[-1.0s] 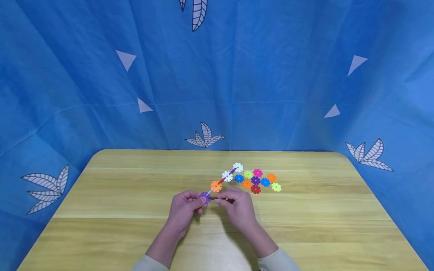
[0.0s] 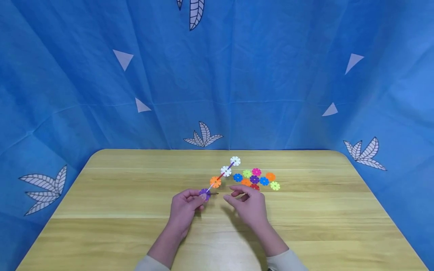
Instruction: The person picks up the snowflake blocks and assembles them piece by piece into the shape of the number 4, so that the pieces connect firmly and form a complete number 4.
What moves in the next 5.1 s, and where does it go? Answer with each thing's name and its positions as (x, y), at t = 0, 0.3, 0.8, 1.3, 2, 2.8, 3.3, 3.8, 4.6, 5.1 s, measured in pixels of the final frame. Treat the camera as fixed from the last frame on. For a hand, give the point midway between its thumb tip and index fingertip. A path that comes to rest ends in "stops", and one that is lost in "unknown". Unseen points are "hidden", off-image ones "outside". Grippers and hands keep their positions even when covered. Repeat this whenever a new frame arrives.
yellow-green snowflake block: (275, 186) (275, 186) (275, 186) (275, 186) (275, 186) (275, 186) (275, 186) (273, 187) (261, 188) (247, 190)
right hand: (228, 192) (240, 191) (256, 189) (272, 188) (277, 185) (277, 186) (277, 186) (276, 189) (264, 190) (250, 192)

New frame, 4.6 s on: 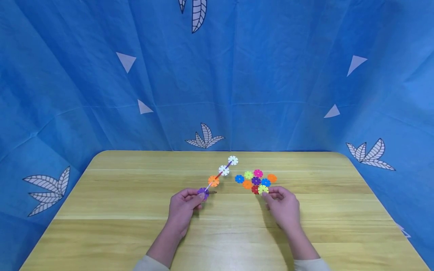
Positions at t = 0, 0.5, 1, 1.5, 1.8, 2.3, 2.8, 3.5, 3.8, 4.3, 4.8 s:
multicolored snowflake block assembly: (214, 181) (213, 181) (215, 181) (216, 181) (216, 181) (217, 182) (217, 184) stops
brown snowflake block: (212, 193) (211, 193) (213, 193) (214, 192) (214, 193) (214, 194) (214, 195) stops
yellow-green snowflake block: (263, 190) (249, 192) (238, 193) (230, 194) (228, 194) (225, 195) (223, 196) stops
left hand: (206, 193) (206, 193) (207, 194) (208, 194) (208, 194) (208, 195) (209, 196) (209, 199) (209, 199) (211, 202) (209, 197)
right hand: (265, 192) (252, 193) (241, 195) (234, 195) (231, 195) (228, 195) (227, 195) stops

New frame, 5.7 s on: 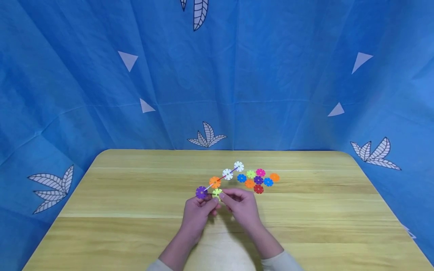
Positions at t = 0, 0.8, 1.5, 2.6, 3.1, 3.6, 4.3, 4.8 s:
red snowflake block: (258, 189) (258, 189) (258, 189) (257, 190) (256, 191) (253, 191) (245, 190) (235, 192)
right hand: (222, 193) (242, 190) (256, 190) (259, 190) (259, 192) (257, 193) (249, 193) (240, 195)

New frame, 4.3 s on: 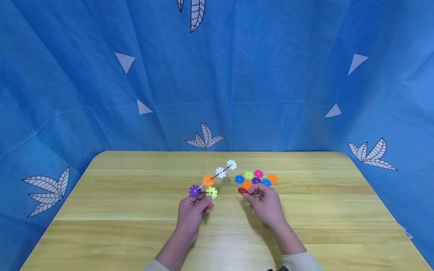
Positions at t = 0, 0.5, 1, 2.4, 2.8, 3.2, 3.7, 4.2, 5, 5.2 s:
red snowflake block: (243, 191) (233, 193) (226, 195) (221, 196) (221, 197) (219, 197) (219, 196) (219, 196) (216, 193) (216, 193)
right hand: (247, 194) (238, 196) (231, 198) (224, 197) (224, 198) (223, 197) (223, 197) (223, 197) (241, 187) (245, 186)

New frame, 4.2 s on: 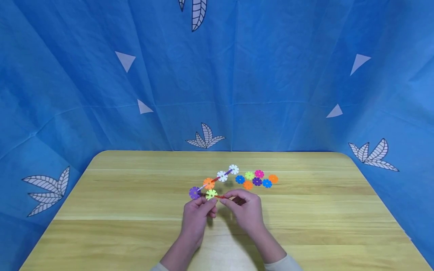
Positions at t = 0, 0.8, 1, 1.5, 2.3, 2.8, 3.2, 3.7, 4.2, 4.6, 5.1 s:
orange snowflake block: (248, 184) (248, 184) (248, 184) (248, 185) (248, 187) (248, 188) (247, 191) (243, 193) (238, 195) (234, 195) (229, 195)
right hand: (224, 198) (242, 187) (246, 186) (247, 186) (248, 187) (249, 190) (249, 191) (246, 194) (241, 194) (237, 196) (233, 195)

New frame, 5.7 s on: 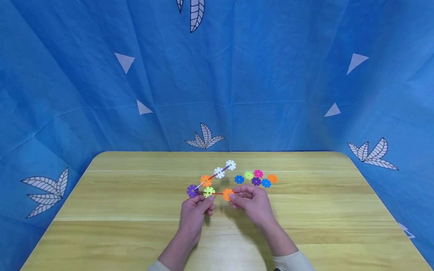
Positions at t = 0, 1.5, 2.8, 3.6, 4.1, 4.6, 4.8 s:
multicolored snowflake block assembly: (206, 181) (206, 181) (199, 181) stops
brown snowflake block: (201, 192) (201, 193) (193, 193) stops
yellow-green snowflake block: (209, 193) (210, 193) (201, 193) stops
red snowflake block: (218, 193) (217, 194) (210, 194) stops
orange snowflake block: (228, 194) (225, 195) (218, 193) stops
right hand: (232, 194) (230, 194) (236, 188) (239, 182) stops

